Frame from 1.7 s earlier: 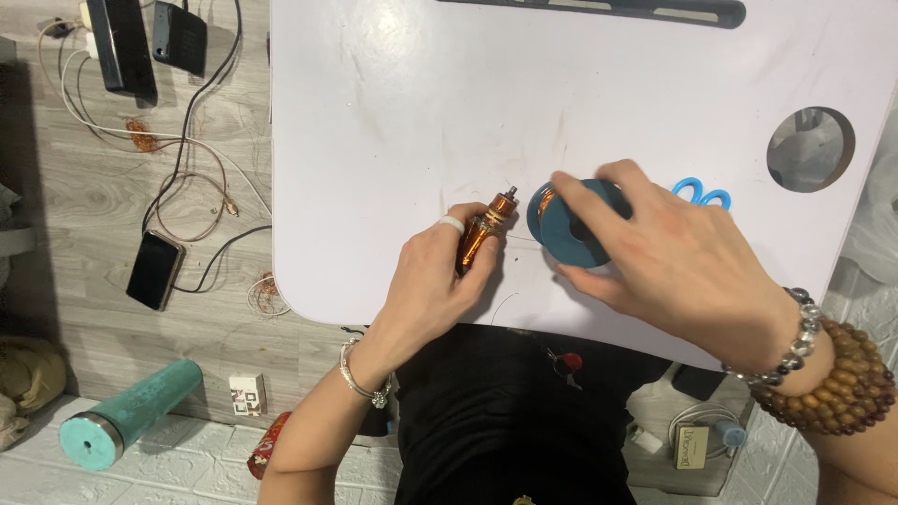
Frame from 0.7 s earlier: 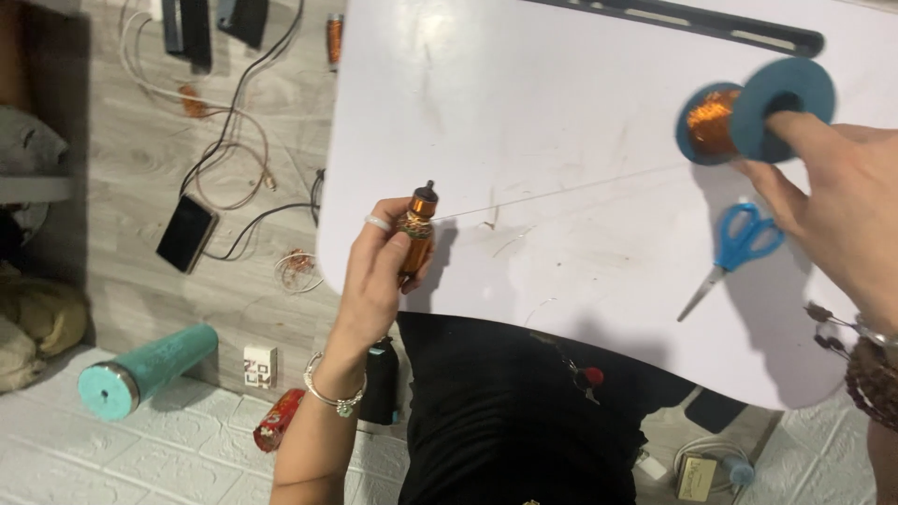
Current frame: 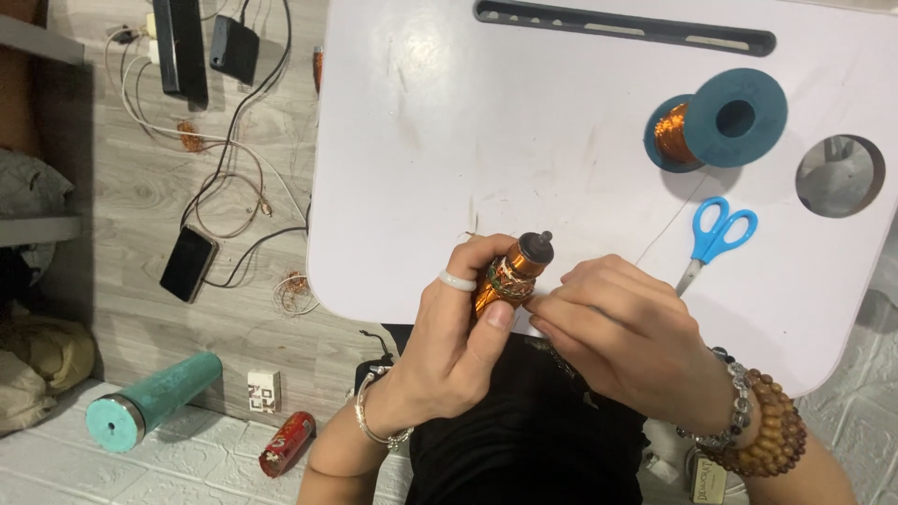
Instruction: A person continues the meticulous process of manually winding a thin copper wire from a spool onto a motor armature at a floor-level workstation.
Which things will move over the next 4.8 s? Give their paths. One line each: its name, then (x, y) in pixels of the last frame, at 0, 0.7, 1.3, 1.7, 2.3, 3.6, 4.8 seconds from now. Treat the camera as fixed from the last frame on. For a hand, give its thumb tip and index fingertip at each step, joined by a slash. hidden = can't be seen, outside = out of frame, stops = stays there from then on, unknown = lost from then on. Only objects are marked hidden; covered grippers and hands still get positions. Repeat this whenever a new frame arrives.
copper-wound motor armature: (505, 282) (568, 294) (610, 317) (612, 332) (590, 312) stops
left hand: (503, 305)/(517, 248) (595, 319)/(585, 253) (598, 310)/(594, 310) (599, 339)/(590, 303) (590, 340)/(600, 280) (574, 325)/(599, 285) (585, 331)/(596, 277)
right hand: (541, 320)/(538, 311) (625, 290)/(643, 264) (622, 321)/(640, 289) (622, 335)/(642, 310) (625, 309)/(650, 259) (625, 325)/(627, 315) (627, 325)/(632, 316)

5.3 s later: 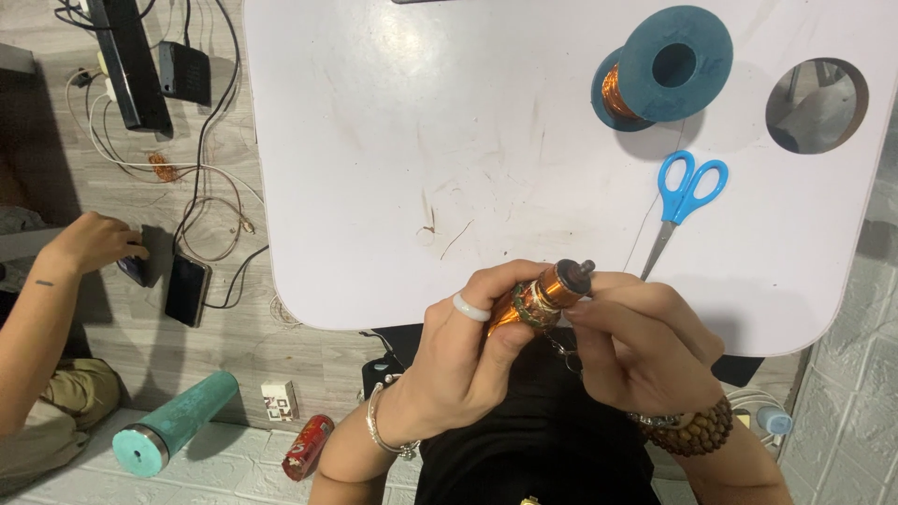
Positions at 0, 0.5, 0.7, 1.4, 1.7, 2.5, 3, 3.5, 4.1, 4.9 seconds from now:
copper-wound motor armature: (535, 306) (527, 308) (528, 307) (532, 302) (533, 300) (537, 304) (535, 303) (546, 298) (543, 315) (558, 319)
left hand: (520, 328)/(536, 269) (494, 300)/(547, 276) (499, 304)/(545, 275) (505, 307)/(544, 268) (508, 310)/(540, 266) (523, 317)/(543, 273) (541, 326)/(535, 269) (551, 308)/(538, 283) (558, 350)/(542, 287) (522, 286)/(547, 292)
right hand: (588, 311)/(577, 302) (582, 320)/(567, 304) (576, 325)/(563, 305) (575, 325)/(569, 307) (578, 308)/(569, 299) (584, 333)/(572, 314) (583, 324)/(576, 306) (579, 305)/(581, 250) (601, 329)/(580, 297) (573, 326)/(576, 293)

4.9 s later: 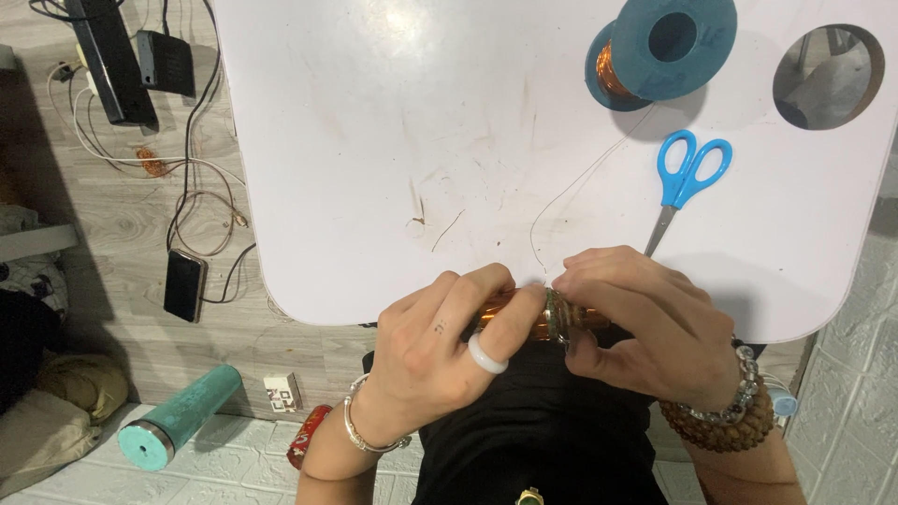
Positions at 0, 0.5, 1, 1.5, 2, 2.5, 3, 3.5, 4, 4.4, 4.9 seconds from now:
copper-wound motor armature: (547, 314) (531, 301) (532, 284) (542, 248) (648, 324) (678, 282) (666, 251) (719, 307) (782, 224) (740, 223) (755, 276)
left hand: (509, 280)/(535, 286) (548, 337)/(511, 266) (518, 268)/(551, 278) (585, 291)/(583, 192) (550, 236)/(579, 338) (617, 311)/(696, 320) (625, 318)/(683, 254) unknown
right hand: (563, 321)/(567, 286) (558, 308)/(562, 264) (567, 282)/(561, 216) (672, 267)/(717, 139) (680, 401)/(700, 250) (703, 360)/(760, 220) (716, 330)/(742, 195) (684, 324)/(671, 82) (645, 274)/outside (635, 281)/(825, 64) (632, 317)/(863, 144)

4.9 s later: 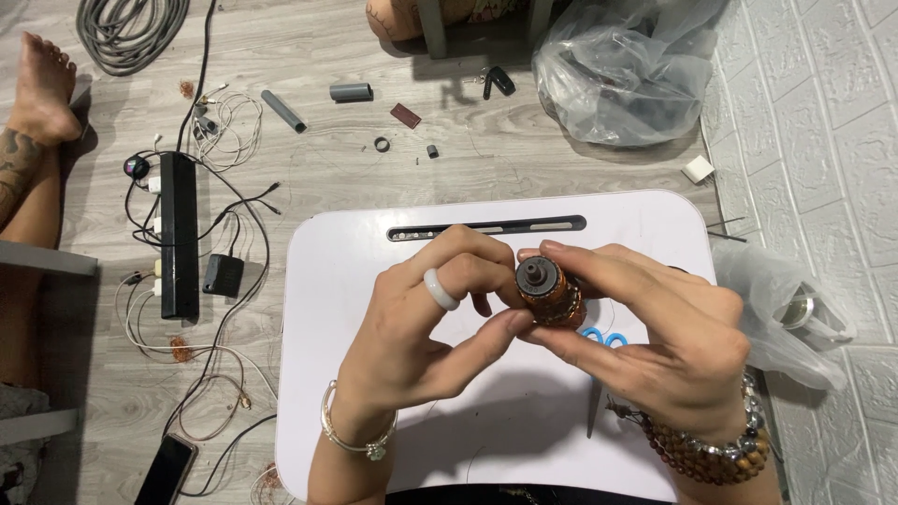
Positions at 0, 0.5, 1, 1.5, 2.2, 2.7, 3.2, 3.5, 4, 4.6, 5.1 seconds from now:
copper-wound motor armature: (551, 296) (559, 292) (570, 270) (569, 297) (576, 281) (566, 277) (529, 284) (529, 289) (540, 289) (540, 270) (543, 258)
left hand: (525, 308)/(513, 293) (525, 302)/(515, 292) (509, 277)/(513, 259) (511, 288)/(519, 259) (572, 334)/(539, 247) (521, 284)/(520, 254) (479, 273)/(501, 255) (491, 282)/(486, 271) (502, 273)/(490, 258) (490, 288)/(496, 264) (502, 350)/(523, 333)
right hand: (520, 325)/(557, 250) (531, 313)/(567, 243) (540, 297)/(587, 219) (585, 323)/(553, 236) (618, 289)/(549, 238) (597, 262)/(525, 226) (548, 286)/(505, 230) (544, 293)/(508, 233) (563, 294)/(524, 239) (550, 285)/(529, 224) (535, 282)/(542, 218)

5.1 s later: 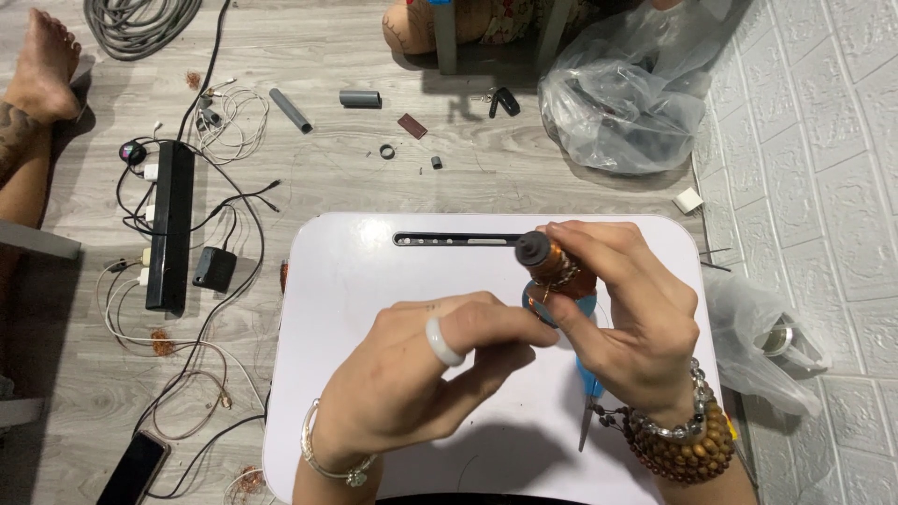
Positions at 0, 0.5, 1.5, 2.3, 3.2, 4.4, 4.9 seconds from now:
copper-wound motor armature: (560, 269) (577, 264) (554, 303) (522, 389) (563, 437) (578, 397) (570, 337)
left hand: (519, 352)/(545, 336) (455, 346)/(465, 318) (478, 302)/(474, 268) (485, 393)/(491, 384) (517, 441)/(509, 429) (533, 410)/(534, 385) (530, 351)/(535, 323)
right hand: (550, 291)/(560, 232) (552, 280)/(585, 232) (544, 322)/(568, 277) (530, 410)/(517, 359) (594, 468)/(581, 382) (583, 443)/(591, 349) (556, 367)/(590, 304)

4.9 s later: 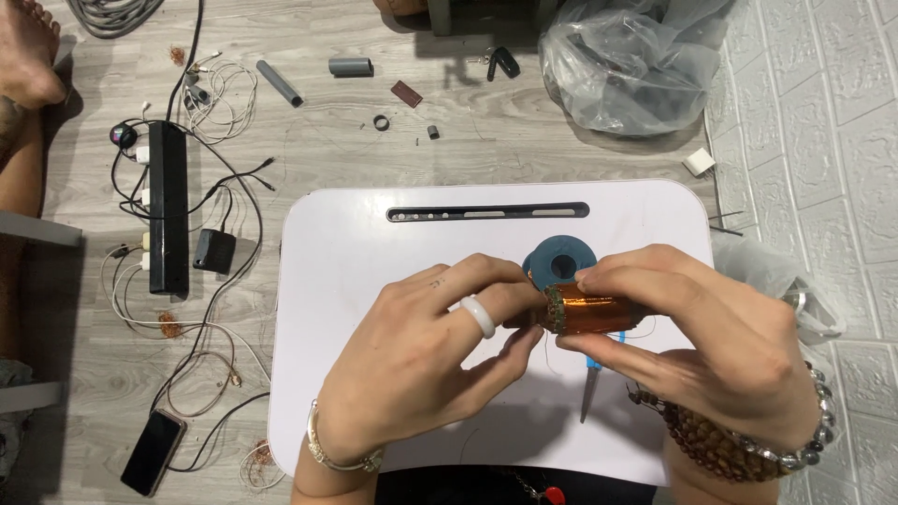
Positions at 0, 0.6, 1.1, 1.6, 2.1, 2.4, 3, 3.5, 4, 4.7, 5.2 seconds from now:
copper-wound motor armature: (577, 310) (584, 313) (601, 301) (605, 293) (603, 286) (596, 303) (591, 335) (593, 322) (632, 265) (631, 254) (575, 316)
left hand: (534, 327)/(538, 297) (542, 340)/(539, 295) (555, 328)/(542, 299) (558, 315)/(577, 310) (551, 307)/(560, 307) (505, 282)/(567, 271) (524, 309)/(548, 312) (527, 293)/(538, 300) (550, 278)/(553, 284) (559, 349)/(549, 336) (471, 208)/(457, 211)
right hand: (562, 342)/(598, 275) (568, 346)/(611, 273) (576, 333)/(640, 261) (575, 314)/(637, 251) (569, 311)/(631, 247) (570, 332)/(628, 260) (571, 367)/(611, 290) (570, 354)/(616, 276) (601, 285)/(676, 225) (587, 269)/(662, 209) (555, 338)/(567, 282)

